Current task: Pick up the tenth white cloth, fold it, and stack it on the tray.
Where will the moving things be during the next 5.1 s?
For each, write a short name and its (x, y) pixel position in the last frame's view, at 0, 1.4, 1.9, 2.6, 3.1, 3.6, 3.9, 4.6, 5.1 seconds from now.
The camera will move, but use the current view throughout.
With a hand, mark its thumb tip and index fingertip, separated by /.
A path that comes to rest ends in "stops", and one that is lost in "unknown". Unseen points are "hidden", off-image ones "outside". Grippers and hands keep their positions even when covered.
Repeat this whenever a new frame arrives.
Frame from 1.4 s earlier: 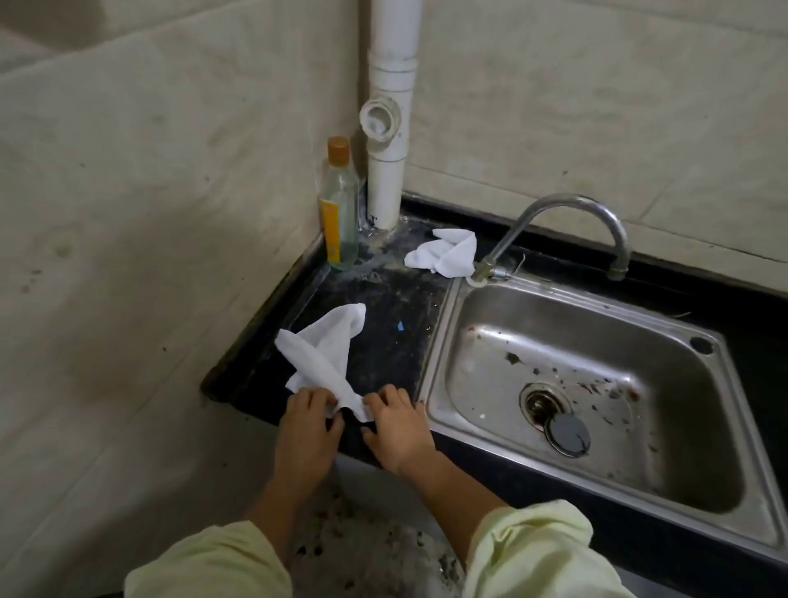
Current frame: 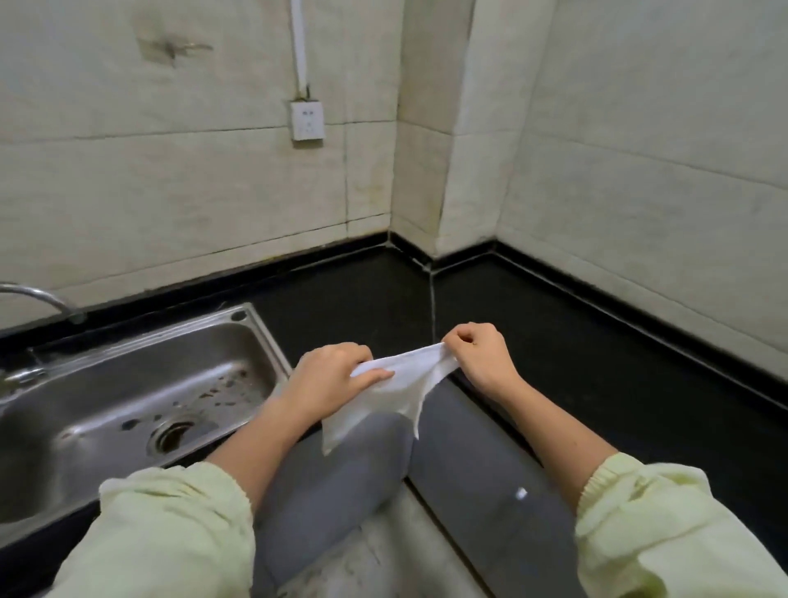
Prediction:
white cloth: (388, 392) (706, 364) (659, 411) (649, 416) (651, 414) (651, 413) (650, 414) (653, 416) (624, 398)
left hand: (393, 368)/(369, 371) (653, 337)/(656, 338) (607, 388)/(609, 392) (613, 374)/(615, 373) (614, 369)/(610, 359) (612, 398)/(597, 379) (611, 399)/(588, 379) (603, 399)/(594, 403) (603, 397)/(596, 403)
right hand: (454, 342)/(450, 359) (787, 402)/(784, 399) (723, 454)/(716, 462) (715, 437)/(719, 443) (722, 434)/(731, 439) (708, 454)/(725, 470) (702, 459)/(719, 465) (710, 440)/(718, 444) (629, 399)/(639, 395)

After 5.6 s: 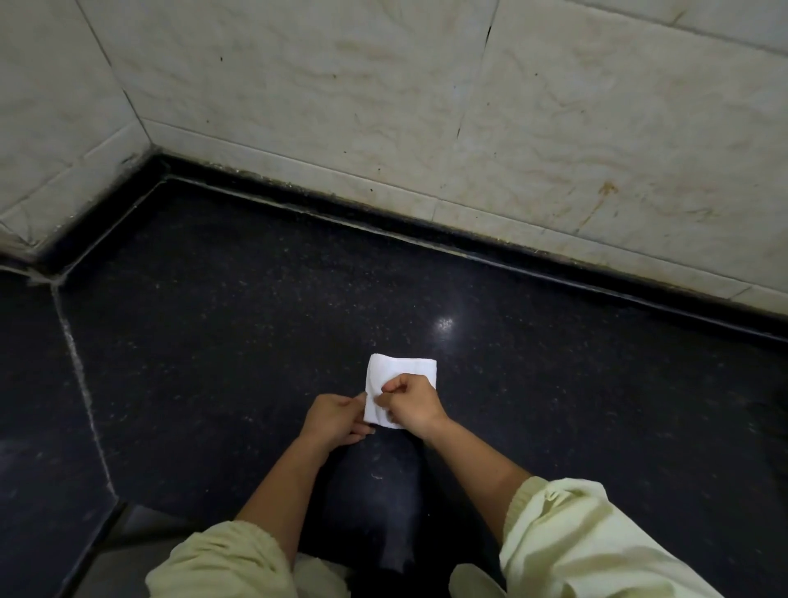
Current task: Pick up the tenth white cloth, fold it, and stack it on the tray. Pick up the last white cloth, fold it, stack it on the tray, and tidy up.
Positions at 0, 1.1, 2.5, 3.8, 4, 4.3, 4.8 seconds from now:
white cloth: (396, 380) (415, 408) outside outside outside outside outside
left hand: (365, 391)/(371, 412) (386, 425)/(394, 405) outside outside outside outside outside
right hand: (376, 397)/(380, 397) (441, 411)/(433, 403) outside outside outside outside outside

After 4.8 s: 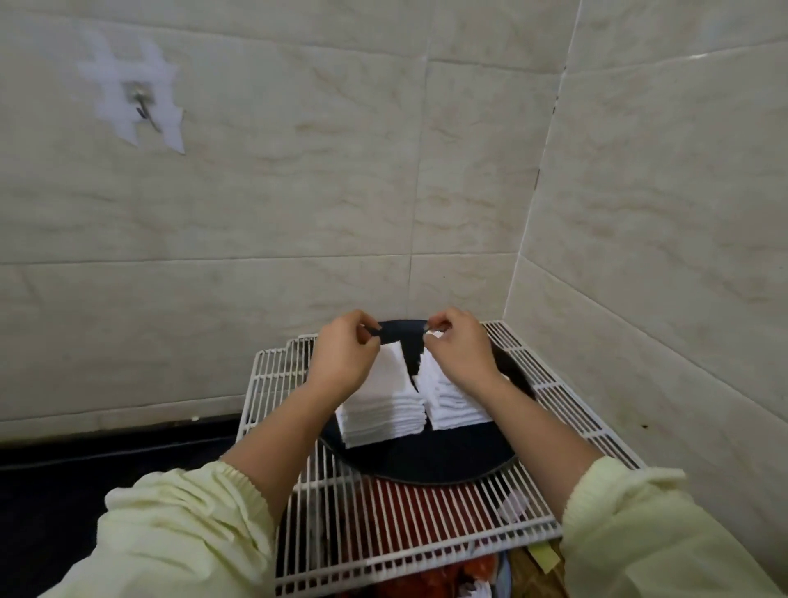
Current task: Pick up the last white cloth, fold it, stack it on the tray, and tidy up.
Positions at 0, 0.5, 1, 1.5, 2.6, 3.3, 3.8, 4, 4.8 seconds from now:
left hand: (374, 335)/(376, 327) outside/(15, 448) unknown
right hand: (427, 336)/(426, 328) (108, 435)/(114, 420) outside unknown

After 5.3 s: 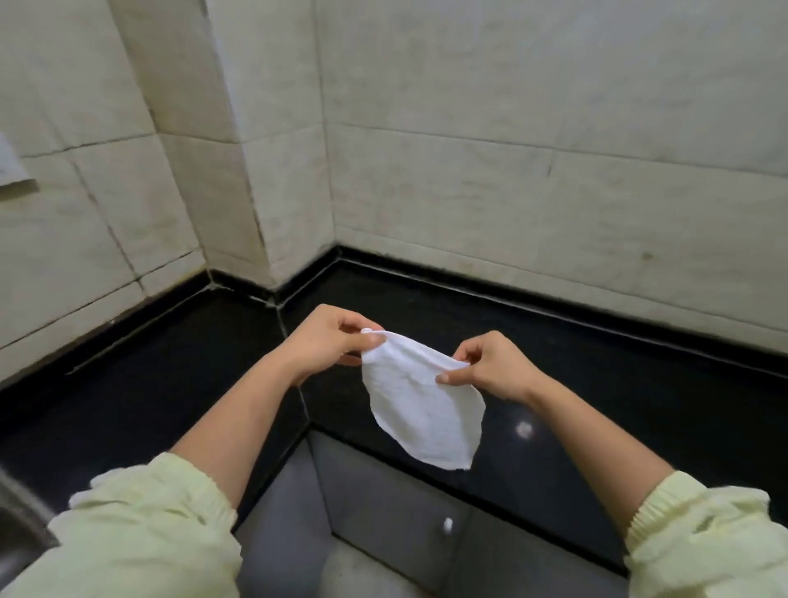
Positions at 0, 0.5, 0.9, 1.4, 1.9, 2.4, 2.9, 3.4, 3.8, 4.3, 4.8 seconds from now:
white cloth: (422, 402) (494, 338) (499, 316) (485, 377) (485, 389) (483, 387) (483, 381) (483, 380) (483, 379) (481, 380) (479, 374)
left hand: (382, 338)/(388, 337) (454, 290)/(459, 289) (455, 302)/(458, 302) (435, 379)/(439, 381) (459, 353)/(457, 353) (465, 371)/(454, 373) (452, 381)/(444, 378) (446, 351)/(445, 353) (448, 350)/(441, 343) (448, 378)/(437, 363) (438, 380)/(436, 366)
right hand: (437, 378)/(455, 380) (544, 326)/(552, 331) (543, 329)/(552, 334) (527, 412)/(531, 408) (522, 421)/(525, 415) (524, 423)/(524, 416) (532, 413)/(532, 409) (528, 374)/(534, 380) (536, 373)/(541, 372) (528, 398)/(543, 394) (524, 378)/(532, 381)

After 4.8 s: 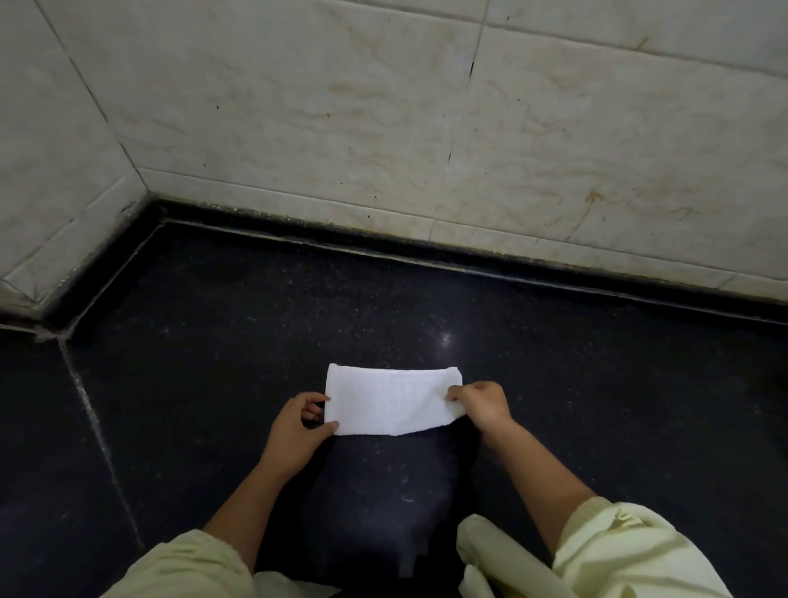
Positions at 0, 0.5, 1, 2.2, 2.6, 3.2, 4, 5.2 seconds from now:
white cloth: (390, 399) (360, 397) (355, 387) (366, 410) (415, 412) (688, 463) outside outside
left hand: (336, 424)/(330, 401) (337, 424)/(329, 401) (333, 426)/(328, 403) (342, 412)/(341, 416) (389, 418)/(396, 405) (662, 451)/(664, 435) outside outside
right hand: (448, 395)/(460, 401) (369, 395)/(376, 391) (339, 403)/(344, 397) (388, 407)/(386, 409) (438, 421)/(426, 403) (731, 483)/(710, 453) outside outside

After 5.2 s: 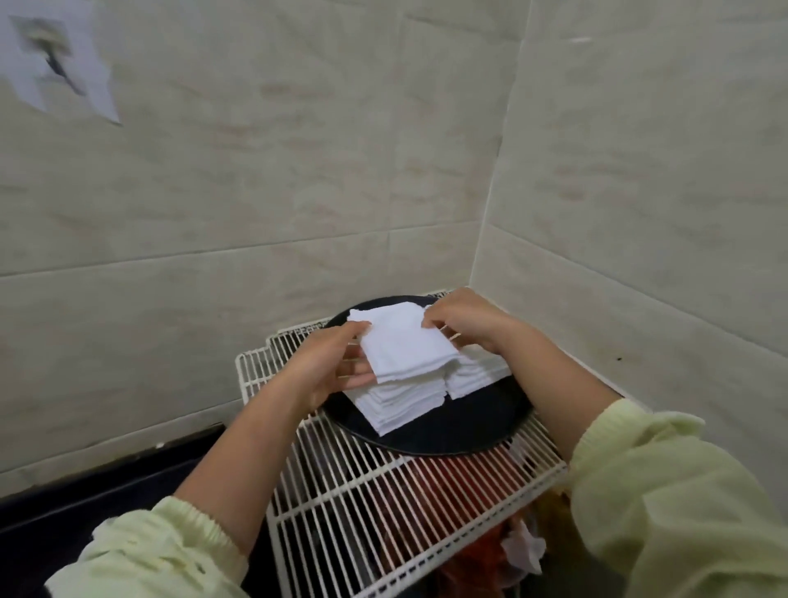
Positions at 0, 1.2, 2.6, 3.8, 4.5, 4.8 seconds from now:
white cloth: (480, 354) (480, 354) (480, 354) (480, 354) (460, 326) (458, 328)
white cloth: (403, 342) (386, 348) (395, 344) (383, 352) (365, 352) (365, 352)
left hand: (372, 325)/(378, 335) (363, 339)/(323, 347) (391, 349)/(390, 326) (380, 374)/(374, 340) (459, 340)/(442, 310) (478, 357)/(461, 338)
right hand: (426, 325)/(426, 322) (401, 316)/(409, 326) (401, 316)/(408, 313) (405, 368)/(393, 348) (489, 311)/(489, 316) (492, 336)/(510, 348)

